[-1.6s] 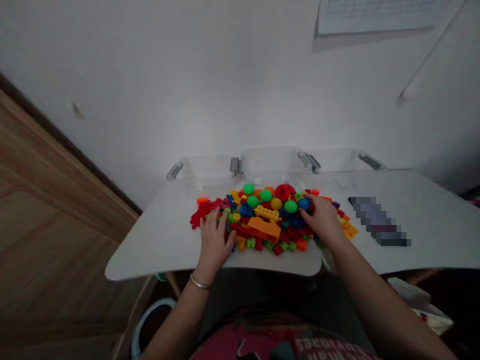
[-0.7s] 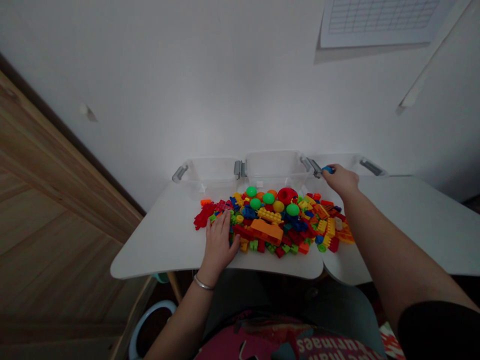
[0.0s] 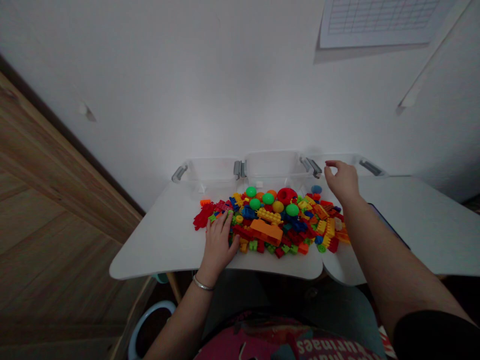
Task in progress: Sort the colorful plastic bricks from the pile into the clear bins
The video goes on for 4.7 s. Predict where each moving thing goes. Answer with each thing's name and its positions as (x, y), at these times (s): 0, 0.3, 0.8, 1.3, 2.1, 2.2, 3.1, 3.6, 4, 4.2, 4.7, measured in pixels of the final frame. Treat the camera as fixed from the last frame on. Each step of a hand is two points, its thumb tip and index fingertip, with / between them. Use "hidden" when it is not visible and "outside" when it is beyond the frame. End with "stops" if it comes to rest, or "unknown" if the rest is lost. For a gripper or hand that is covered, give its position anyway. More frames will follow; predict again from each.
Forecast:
green plastic ball: (293, 210) (293, 210) (293, 210) (294, 211) (336, 165) (331, 168) (347, 193) stops
right hand: (326, 167)/(325, 163) (299, 198)/(299, 189) (293, 211)/(296, 201) (292, 213)/(295, 205) (333, 167)/(340, 161) (327, 170)/(334, 165) (331, 169)/(331, 164) (291, 200)/(291, 186) (289, 204)/(288, 189) (282, 204)/(279, 191) (267, 203)/(267, 194)

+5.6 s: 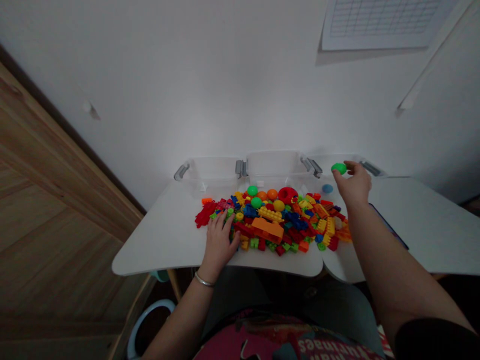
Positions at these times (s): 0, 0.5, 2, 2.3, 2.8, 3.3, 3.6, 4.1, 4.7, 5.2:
green plastic ball: (339, 168) (320, 191) stops
yellow plastic ball: (278, 205) (278, 205) (278, 205) (276, 206) (277, 203) (329, 157) (334, 167) (322, 181) (317, 184) (309, 190)
right hand: (335, 170)/(343, 163) (327, 174)/(331, 176) (277, 205)/(271, 200) (280, 205)/(272, 201) (281, 205)/(275, 200) (327, 162)/(337, 152) (331, 168)/(338, 166) (327, 175)/(330, 181) (308, 168)/(311, 157) (269, 194)/(267, 187)

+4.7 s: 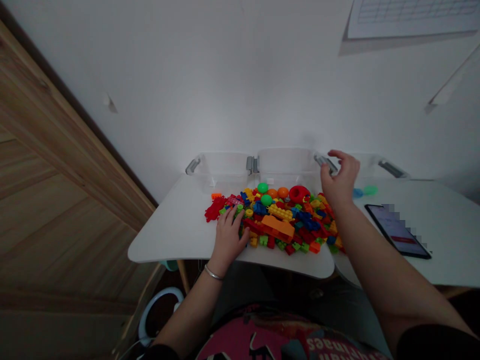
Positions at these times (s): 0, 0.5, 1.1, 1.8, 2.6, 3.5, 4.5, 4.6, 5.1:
orange plastic ball: (283, 192) (282, 193) (282, 192) (292, 183) (352, 170) (334, 192) stops
right hand: (325, 166)/(329, 154) (281, 191)/(279, 184) (281, 195)/(286, 190) (292, 188)/(293, 178) (348, 172)/(355, 168) (345, 174)/(348, 174) (264, 201)/(265, 193) stops

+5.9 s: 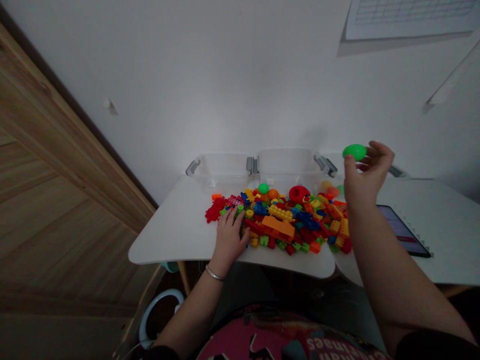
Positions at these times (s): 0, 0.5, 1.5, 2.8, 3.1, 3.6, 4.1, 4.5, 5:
green plastic ball: (354, 152) (349, 169) (334, 184) stops
orange plastic ball: (273, 194) (273, 194) (273, 194) (274, 192) (280, 185) (362, 154) (352, 188) stops
right hand: (345, 159)/(368, 145) (344, 170)/(350, 162) (349, 161)/(359, 147) (270, 192)/(277, 190) (279, 191)/(279, 182) (355, 160)/(365, 150) (352, 171)/(352, 166) (350, 173)/(352, 170) (307, 169)/(305, 163)

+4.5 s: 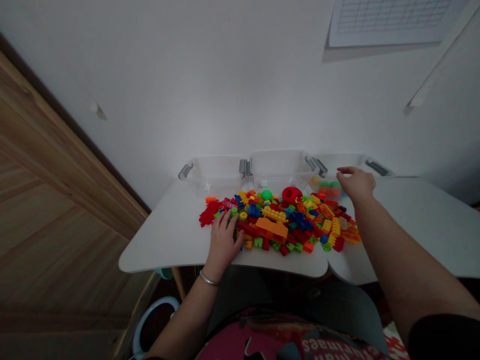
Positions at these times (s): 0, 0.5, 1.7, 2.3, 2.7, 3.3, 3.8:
green plastic ball: (266, 195) (266, 195) (267, 192) (330, 163) (339, 169) (317, 185) (317, 185)
right hand: (339, 173)/(341, 171) (297, 171)/(295, 165) (266, 195)/(268, 188) (325, 170)/(342, 157) (340, 171)/(348, 166) (337, 174)/(337, 173) (308, 185)/(309, 176)

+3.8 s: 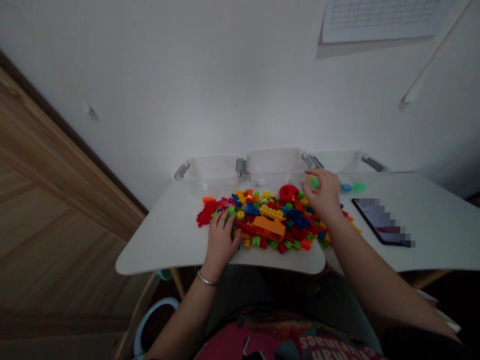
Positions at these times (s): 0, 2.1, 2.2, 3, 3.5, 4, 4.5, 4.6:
round red plastic piece: (289, 193) (327, 169) (327, 169) (326, 177) stops
right hand: (303, 183)/(305, 173) (318, 168)/(328, 171) (320, 169)/(330, 171) (352, 159)/(351, 152) (295, 207)/(292, 203) (272, 204)/(270, 200) stops

